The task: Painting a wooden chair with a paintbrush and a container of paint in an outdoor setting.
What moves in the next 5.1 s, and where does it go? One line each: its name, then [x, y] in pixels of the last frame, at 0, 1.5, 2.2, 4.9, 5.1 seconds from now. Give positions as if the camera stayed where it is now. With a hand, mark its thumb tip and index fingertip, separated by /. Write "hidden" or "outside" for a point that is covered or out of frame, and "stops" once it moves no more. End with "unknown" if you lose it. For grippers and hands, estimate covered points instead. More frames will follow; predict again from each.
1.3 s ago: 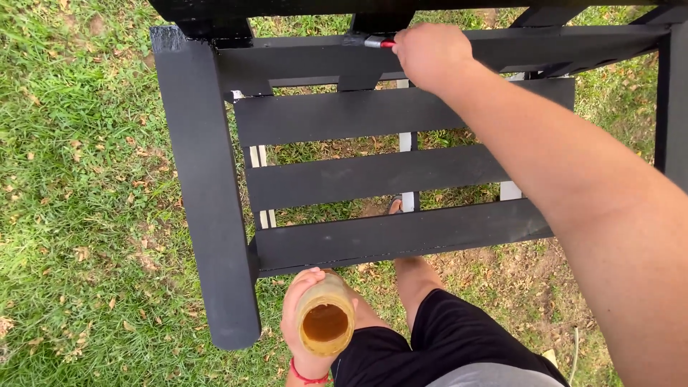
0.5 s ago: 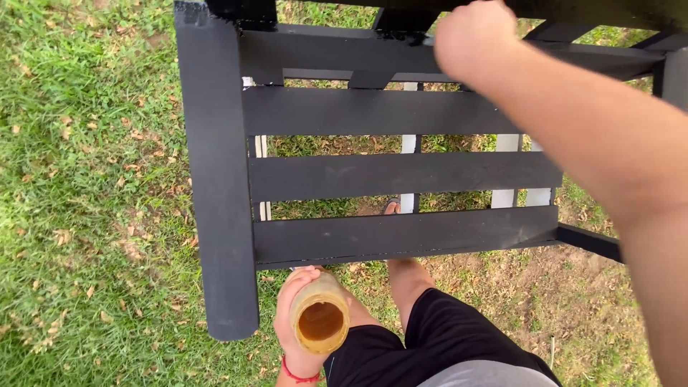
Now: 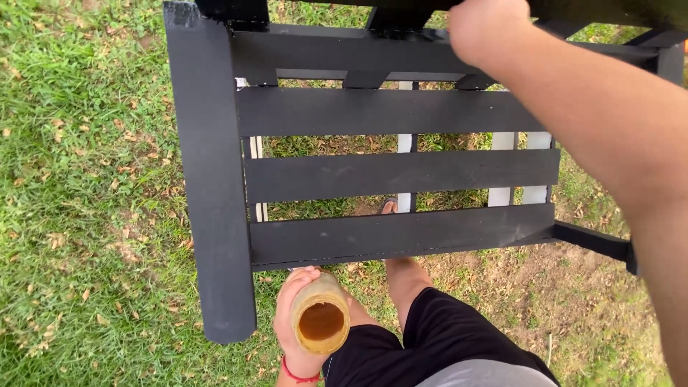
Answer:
glass jar of amber varnish: [320, 314] [332, 315] [340, 306] hidden hidden
left hand: [352, 304]/[313, 277] [341, 298]/[322, 280] [364, 293]/[331, 271] unknown
right hand: [485, 41]/[476, 51] [459, 34]/[452, 48] [394, 116]/[409, 124] unknown

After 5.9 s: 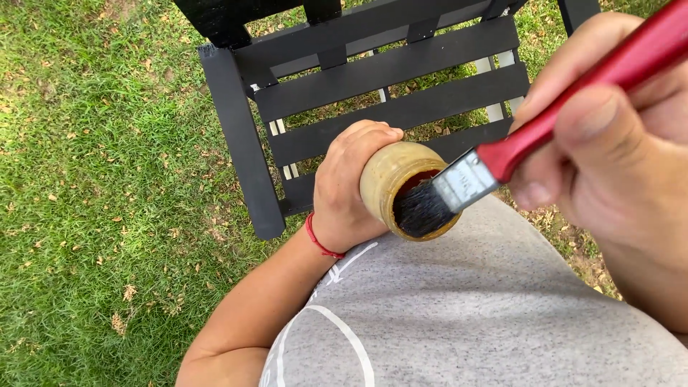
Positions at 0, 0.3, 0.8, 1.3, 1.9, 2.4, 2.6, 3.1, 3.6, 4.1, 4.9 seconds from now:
red-handled paintbrush: [516, 147] [579, 61] outside outside [281, 47] [277, 50] [258, 57] [278, 38] [306, 28] [323, 24] [313, 22]
glass jar of amber varnish: [409, 189] [424, 155] [393, 99] [274, 80] [242, 136] [241, 140] [243, 144] [245, 143] [246, 145] [246, 143] [241, 152]
left hand: [423, 187]/[398, 140] [443, 158]/[414, 108] [419, 99]/[373, 67] [295, 83]/[255, 53] [263, 128]/[233, 119] [264, 130]/[235, 123] [266, 135]/[238, 126] [270, 137]/[240, 125] [271, 140]/[241, 126] [271, 138]/[240, 124] [265, 145]/[235, 134]
right hand: [594, 82]/[539, 97] outside/[588, 32] outside outside [289, 60]/[279, 53] [288, 64]/[285, 67] [276, 71]/[269, 73] [283, 53]/[285, 59] [305, 33]/[302, 36] [324, 28]/[321, 22] [316, 25]/[311, 23]

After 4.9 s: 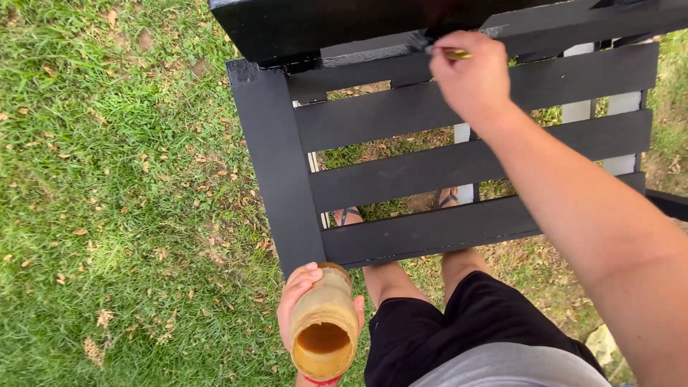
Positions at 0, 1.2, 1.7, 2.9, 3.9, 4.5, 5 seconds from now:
red-handled paintbrush: [435, 49] [324, 95] [439, 55] [575, 35] [540, 39] [642, 89] [672, 246]
glass jar of amber varnish: [324, 322] [310, 330] [325, 312] [465, 252] [456, 244] [478, 220] [498, 200]
left hand: [362, 302]/[309, 279] [349, 309]/[298, 288] [362, 297]/[310, 271] [496, 242]/[454, 210] [490, 231]/[445, 199] [507, 218]/[464, 171] [512, 199]/[482, 164]
right hand: [440, 56]/[431, 50] [327, 96]/[317, 90] [441, 61]/[435, 56] [574, 37]/[564, 33] [549, 34]/[543, 32] [645, 100]/[619, 92] outside

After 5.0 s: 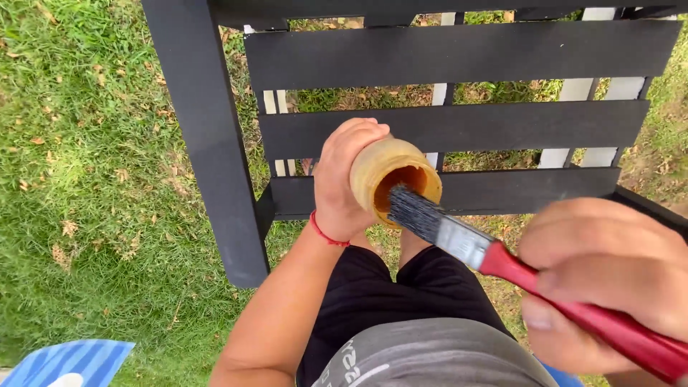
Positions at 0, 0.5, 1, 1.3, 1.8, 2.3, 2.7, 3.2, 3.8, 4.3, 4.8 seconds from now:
red-handled paintbrush: [516, 270] [474, 254] [523, 224] [555, 220] [657, 77] [582, 17] [634, 12] [591, 4] [518, 27] outside [560, 7]
glass jar of amber varnish: [393, 181] [404, 201] [417, 202] [427, 193] [416, 189] [395, 193] [389, 195] [385, 196] [376, 194] [377, 197] [367, 198]
left hand: [409, 182]/[384, 137] [409, 194]/[390, 152] [423, 193]/[403, 150] [431, 184]/[412, 148] [435, 211]/[409, 148] [413, 202]/[391, 155] [411, 206]/[386, 157] [409, 199]/[385, 156] [406, 195]/[379, 152] [406, 198]/[378, 155] [397, 199]/[370, 156]
right hand: [527, 308]/[542, 280] [471, 268]/[486, 263] [554, 232]/[563, 213] [595, 229]/[599, 208] [648, 100]/[672, 77] [571, 32]/[565, 22] [618, 26]/[611, 16] [588, 18]/[578, 8] [512, 39]/[502, 38] [557, 17]/[545, 13] [555, 29]/[544, 22]

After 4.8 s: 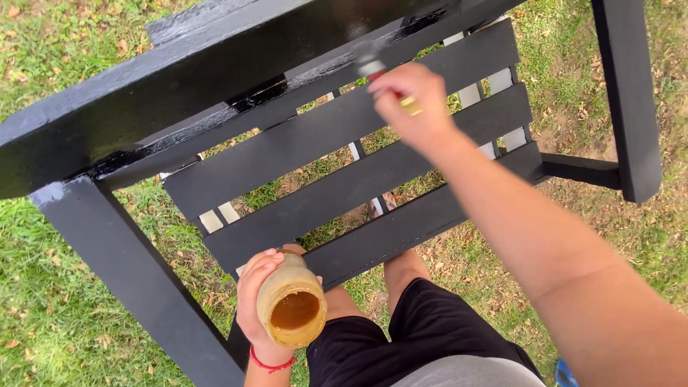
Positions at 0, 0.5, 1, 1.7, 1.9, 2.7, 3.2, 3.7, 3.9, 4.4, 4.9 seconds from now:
red-handled paintbrush: [378, 77] [491, 13] [514, 25] [511, 19] [441, 44] [454, 103] [425, 86] [361, 83] [311, 79] [372, 60] [440, 38]
glass jar of amber varnish: [291, 299] [304, 295] [314, 288] [320, 286] [331, 283] [339, 287] [335, 299] [303, 317] [287, 321] [292, 312] [308, 305]
left hand: [323, 283]/[276, 262] [335, 279]/[290, 258] [344, 275]/[298, 250] [352, 273]/[307, 248] [360, 270]/[316, 245] [372, 268]/[327, 243] [369, 281]/[324, 260] [338, 294]/[292, 278] [321, 297]/[273, 281] [327, 291]/[278, 274] [342, 286]/[293, 267]
right hand: [385, 92]/[374, 91] [504, 25]/[486, 25] [514, 23]/[503, 27] [509, 23]/[498, 21] [455, 44]/[449, 45] [440, 164]/[438, 99] [439, 103]/[430, 88] [399, 91]/[382, 89] [365, 89]/[334, 86] unknown

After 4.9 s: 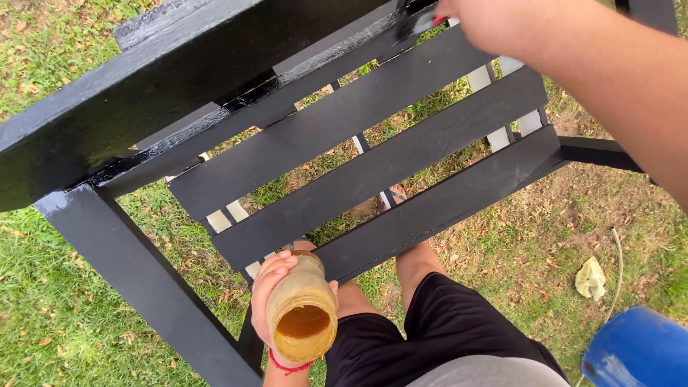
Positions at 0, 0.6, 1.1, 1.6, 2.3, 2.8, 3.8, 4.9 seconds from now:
red-handled paintbrush: [437, 19] [474, 13] [448, 10] outside [429, 38] [487, 2] outside [411, 42]
glass jar of amber varnish: [302, 307] [306, 309] [308, 303] [325, 300] [329, 300] stops
left hand: [338, 287]/[286, 268] [342, 288]/[291, 269] [345, 289]/[294, 256] [361, 285]/[310, 256] [365, 284]/[315, 252] [367, 283]/[317, 251] [368, 279]/[322, 250] [369, 284]/[319, 256]
right hand: [501, 16]/[457, 26] [532, 25]/[482, 13] [456, 26]/[441, 5] [507, 8]/[493, 18] [444, 47]/[422, 44] [502, 7]/[494, 12] [481, 10]/[465, 15] [422, 51]/[407, 34]

